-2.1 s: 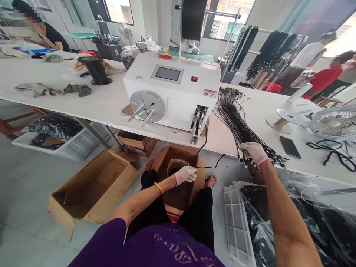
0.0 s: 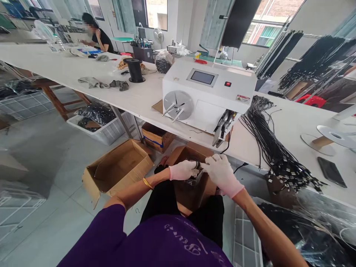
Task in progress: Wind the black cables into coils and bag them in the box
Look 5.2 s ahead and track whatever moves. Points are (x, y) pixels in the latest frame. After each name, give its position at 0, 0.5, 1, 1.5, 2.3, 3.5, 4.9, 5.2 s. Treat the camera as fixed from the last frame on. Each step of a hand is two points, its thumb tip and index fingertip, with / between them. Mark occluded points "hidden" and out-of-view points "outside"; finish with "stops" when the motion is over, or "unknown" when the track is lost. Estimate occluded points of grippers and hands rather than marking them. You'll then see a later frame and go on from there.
black cable: (198, 167) (212, 163) (217, 155) (217, 147) (227, 127) (207, 167) hidden hidden
black cable: hidden hidden hidden hidden hidden hidden (254, 143) (234, 159)
left hand: (201, 169)/(200, 169) (213, 156)/(210, 162) (222, 156)/(216, 159) (219, 154)/(216, 152) (220, 127)/(221, 127) (204, 158)/(205, 167) (224, 178)/(225, 177) (232, 191)/(233, 192)
right hand: (207, 168)/(203, 169) (211, 162)/(213, 164) (216, 155)/(215, 155) (227, 150)/(217, 151) (229, 127)/(228, 128) (211, 169)/(208, 164) (250, 167)/(249, 168) (219, 189)/(216, 190)

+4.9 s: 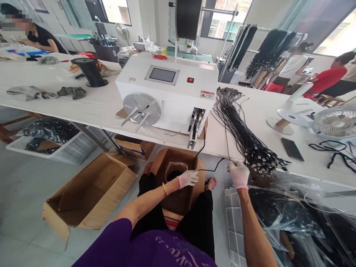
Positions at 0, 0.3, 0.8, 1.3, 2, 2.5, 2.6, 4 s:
black cable: (226, 137) (208, 159) (174, 201) (174, 204) (173, 174) (187, 185) (189, 184) (187, 154)
left hand: (202, 180)/(204, 178) (210, 195)/(211, 194) (152, 182)/(161, 169) unknown
right hand: (226, 162)/(226, 162) (198, 194)/(195, 196) (174, 201)/(173, 204) (172, 207)/(174, 212) (181, 189)/(180, 190) (183, 188)/(183, 182) (185, 185)/(189, 183) (193, 157)/(188, 156)

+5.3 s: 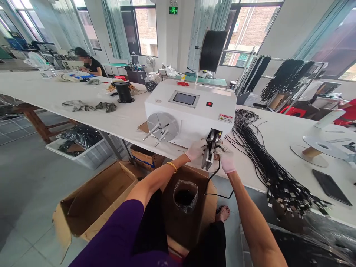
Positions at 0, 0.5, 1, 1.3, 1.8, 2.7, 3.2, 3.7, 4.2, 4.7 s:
black cable: (212, 149) (201, 184) (188, 243) (188, 208) hidden hidden hidden hidden hidden hidden
black cable: hidden hidden hidden hidden (251, 158) (212, 215) (190, 221) (171, 200) (189, 199) (192, 198)
left hand: (205, 146)/(207, 148) (194, 173)/(198, 177) (193, 233)/(190, 240) (193, 200)/(190, 205) (210, 198)/(207, 199) (179, 206)/(189, 197) (185, 221)/(198, 230) (163, 188)/(177, 183) (190, 199)/(188, 208) (188, 200)/(193, 209)
right hand: (216, 147)/(215, 146) (206, 181)/(204, 176) (195, 231)/(193, 224) (242, 200)/(239, 198) (257, 173)/(258, 179) (193, 216)/(192, 222) (191, 224)/(189, 228) (191, 215)/(185, 214) (197, 191)/(196, 195) (193, 197)/(191, 184)

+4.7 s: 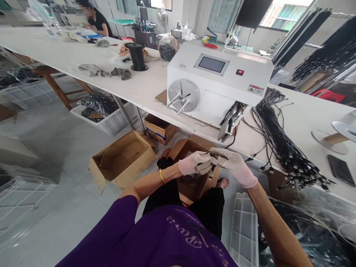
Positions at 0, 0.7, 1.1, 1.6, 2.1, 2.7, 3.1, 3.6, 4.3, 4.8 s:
black cable: (213, 159) (213, 159) (214, 158) (226, 145) (232, 132) (233, 122) (233, 121) (229, 133) (203, 177) (196, 195)
left hand: (213, 157)/(214, 165) (211, 157)/(213, 165) (215, 156)/(209, 162) (224, 145)/(222, 141) (229, 135)/(228, 130) (226, 122)/(229, 124) (225, 120)/(225, 122) (225, 139)/(230, 131) (208, 175)/(208, 178) (204, 187)/(203, 193)
right hand: (213, 158)/(210, 150) (214, 155)/(213, 157) (223, 158)/(217, 154) (232, 147)/(224, 146) (236, 134)/(232, 135) (239, 120)/(236, 121) (238, 121)/(236, 123) (240, 127)/(238, 128) (204, 181)/(207, 164) (196, 196)/(197, 185)

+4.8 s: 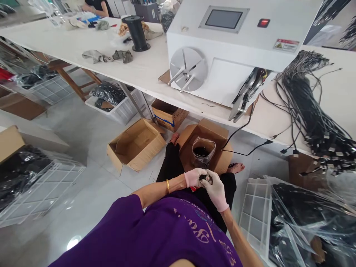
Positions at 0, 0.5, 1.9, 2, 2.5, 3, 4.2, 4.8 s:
black cable: (204, 179) (210, 153) hidden hidden hidden hidden hidden hidden
black cable: hidden hidden (186, 145) (176, 145) (189, 138) (204, 145) (214, 141) (213, 147)
left hand: (212, 171)/(212, 177) (225, 147)/(226, 149) (174, 147)/(186, 149) (167, 138)/(181, 139) (190, 137)/(196, 138) (208, 145)/(212, 143) (208, 136)/(205, 143) (209, 140)/(207, 149)
right hand: (204, 180)/(205, 169) (268, 147)/(263, 149) (191, 140)/(188, 143) (185, 156)/(187, 161) (195, 156)/(194, 160) (207, 159)/(206, 160) (215, 141)/(218, 145) (214, 147)/(210, 144)

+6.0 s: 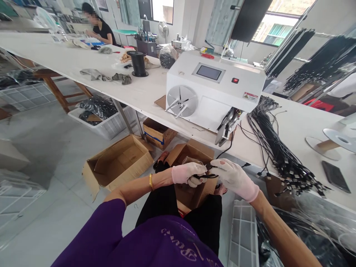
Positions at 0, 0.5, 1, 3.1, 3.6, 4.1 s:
black cable: (208, 171) (222, 150) (230, 128) (198, 185) hidden hidden
left hand: (210, 169)/(205, 175) (216, 153)/(217, 149) (227, 127)/(228, 126) (207, 180)/(205, 182) unknown
right hand: (222, 171)/(209, 173) (227, 153)/(223, 152) (234, 127)/(232, 129) (199, 192)/(201, 175) (219, 187)/(217, 182) (241, 173)/(240, 178)

